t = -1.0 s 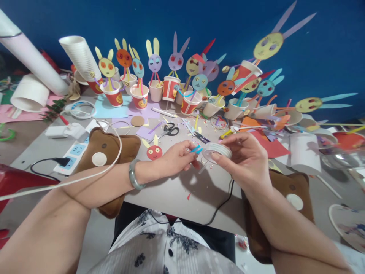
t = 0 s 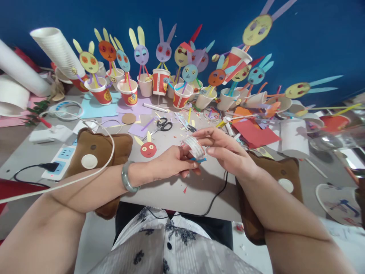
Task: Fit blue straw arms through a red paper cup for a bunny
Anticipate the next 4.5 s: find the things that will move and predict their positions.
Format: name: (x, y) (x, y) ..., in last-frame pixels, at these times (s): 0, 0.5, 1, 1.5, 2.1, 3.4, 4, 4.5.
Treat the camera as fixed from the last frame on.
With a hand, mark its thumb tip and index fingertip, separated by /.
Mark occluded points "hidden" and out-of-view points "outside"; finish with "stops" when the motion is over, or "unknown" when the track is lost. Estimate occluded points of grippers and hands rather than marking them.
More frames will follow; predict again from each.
bundle of blue and white straws: (198, 161) (198, 157) (197, 156) (194, 148) (192, 148) (195, 151) (195, 151) (197, 149)
clear tape roll: (195, 148) (195, 140) (196, 139) (192, 134) (189, 134) (191, 134) (195, 134) (196, 135)
left hand: (201, 165)/(199, 168) (205, 162)/(201, 165) (204, 161)/(202, 166) (204, 150)/(200, 157) (202, 153)/(195, 154) (198, 142)/(198, 158) (201, 143)/(199, 159) (207, 153)/(199, 157)
right hand: (207, 149)/(194, 136) (201, 142)/(206, 134) (204, 139)/(207, 133) (206, 134)/(212, 133) (190, 146)/(198, 145) (195, 144)/(192, 137) (195, 147)/(195, 140) (194, 148)/(194, 140)

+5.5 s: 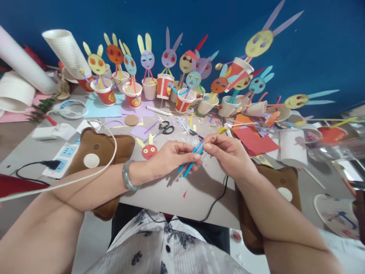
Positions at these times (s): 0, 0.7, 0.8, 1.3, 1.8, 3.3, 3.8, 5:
bundle of blue and white straws: (192, 158) (194, 157) (194, 156) (195, 159) (193, 155) (188, 162) (187, 165) (192, 162)
clear tape roll: hidden hidden hidden (197, 141) (199, 142) (206, 150) (204, 151) (204, 143)
left hand: (208, 155)/(199, 159) (203, 156)/(198, 162) (201, 156)/(198, 161) (202, 159)/(196, 165) (199, 155)/(196, 160) (196, 150)/(193, 150) (195, 153)/(191, 150) (193, 145)/(190, 146)
right hand: (203, 144)/(203, 147) (209, 140)/(207, 142) (208, 143)/(205, 141) (203, 152)/(195, 151) (204, 149)/(207, 155) (193, 153)/(205, 155) (193, 155)/(202, 156) (197, 147)/(204, 144)

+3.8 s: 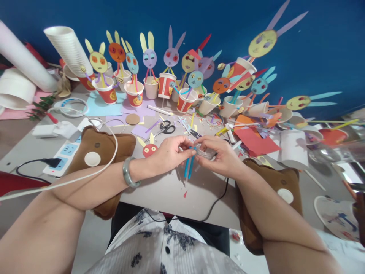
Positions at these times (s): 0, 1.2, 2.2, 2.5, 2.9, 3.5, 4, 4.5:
bundle of blue and white straws: (189, 165) (193, 162) (194, 158) (196, 160) (197, 155) (197, 153) (202, 156) (205, 158)
clear tape roll: (205, 151) (206, 143) (199, 140) (201, 140) (197, 131) (196, 128) (203, 133) (206, 134)
purple thread snips: (195, 134) (195, 134) (195, 134) (208, 128) (224, 121) (210, 144) (208, 149) (208, 148)
left hand: (197, 153)/(193, 150) (194, 145)/(191, 145) (193, 138)/(188, 140) (197, 139)/(187, 141) (194, 134)/(183, 135) (192, 132)/(181, 135) (196, 137)/(183, 140) (200, 140)/(187, 145)
right hand: (195, 155)/(203, 156) (199, 147)/(206, 144) (219, 149)/(221, 151) (202, 140)/(202, 135) (223, 126)/(222, 120) (213, 136)/(206, 154) (205, 138)/(207, 156) (208, 142)/(205, 159)

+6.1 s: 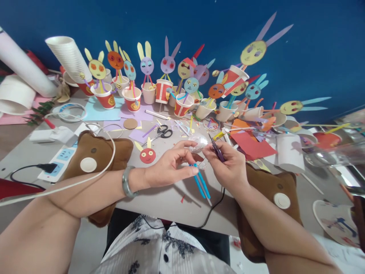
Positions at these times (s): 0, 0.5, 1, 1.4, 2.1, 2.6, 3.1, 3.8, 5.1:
bundle of blue and white straws: (201, 183) (200, 179) (197, 179) (198, 181) (202, 180) (202, 180) (198, 168) (184, 164) (186, 166)
clear tape roll: (200, 145) (195, 142) (196, 143) (197, 143) (197, 144) (197, 147) (205, 137) (188, 129) (188, 129)
purple thread snips: (217, 150) (217, 143) (220, 139) (221, 139) (222, 149) (218, 142) (217, 139) (202, 139) (203, 144)
left hand: (200, 172)/(191, 168) (198, 176)/(192, 172) (199, 181)/(195, 177) (200, 183)/(195, 178) (199, 160)/(187, 161) (200, 161)/(187, 161) (192, 151)/(185, 153) (187, 146)/(185, 147) (199, 154)/(190, 151)
right hand: (205, 149)/(205, 152) (201, 148)/(205, 153) (201, 149)/(212, 154) (202, 151)/(213, 149) (205, 149)/(208, 148) (201, 147)/(207, 146) (204, 142)/(209, 144) (201, 144)/(202, 136) (185, 165)/(192, 166)

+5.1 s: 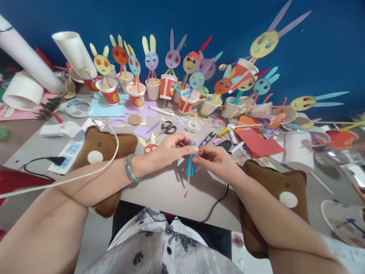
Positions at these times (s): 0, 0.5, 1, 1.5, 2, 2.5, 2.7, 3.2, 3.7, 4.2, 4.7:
bundle of blue and white straws: (190, 161) (192, 154) (193, 154) (187, 158) (191, 156) (194, 152) (195, 150) (229, 130) (339, 118) (321, 120) (222, 139)
left hand: (203, 150)/(195, 146) (202, 147)/(194, 147) (204, 148)/(192, 148) (203, 142)/(193, 145) (206, 151)/(189, 154) (204, 153)/(187, 155) (207, 154)/(191, 156) (179, 100)/(175, 100) (176, 130)/(177, 127) (174, 157)/(178, 153) (170, 175)/(173, 171)
right hand: (189, 161)/(196, 162) (188, 158)/(191, 164) (190, 157)/(194, 165) (182, 169)/(187, 172) (185, 168)/(187, 171) (187, 164)/(188, 166) (187, 162)/(189, 163) (214, 133)/(215, 139) (318, 116)/(310, 116) (293, 118)/(288, 121) (207, 150)/(210, 152)

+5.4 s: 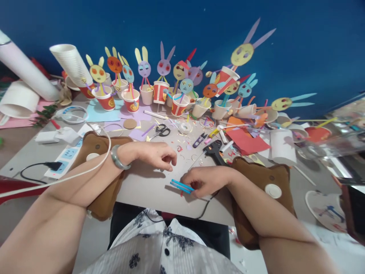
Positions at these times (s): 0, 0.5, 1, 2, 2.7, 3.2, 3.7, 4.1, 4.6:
bundle of blue and white straws: (182, 186) (184, 161) (183, 150) (178, 151) (177, 151) (178, 152) (175, 154) (177, 147) (180, 137)
red paper cup: (63, 51) (63, 51) (63, 51) (61, 52) (55, 40) (88, 121) (121, 204) (190, 172) (181, 155)
left hand: (171, 169)/(173, 167) (190, 223)/(179, 217) (72, 174)/(78, 167) (62, 57)/(56, 55) (61, 45)/(62, 49) unknown
right hand: (193, 197)/(190, 197) (184, 174)/(189, 174) (182, 158)/(180, 143) (179, 158)/(177, 151) (178, 159)/(177, 153) (179, 158)/(176, 148) (176, 160)/(174, 151) (180, 157)/(179, 154) (183, 151)/(180, 144)

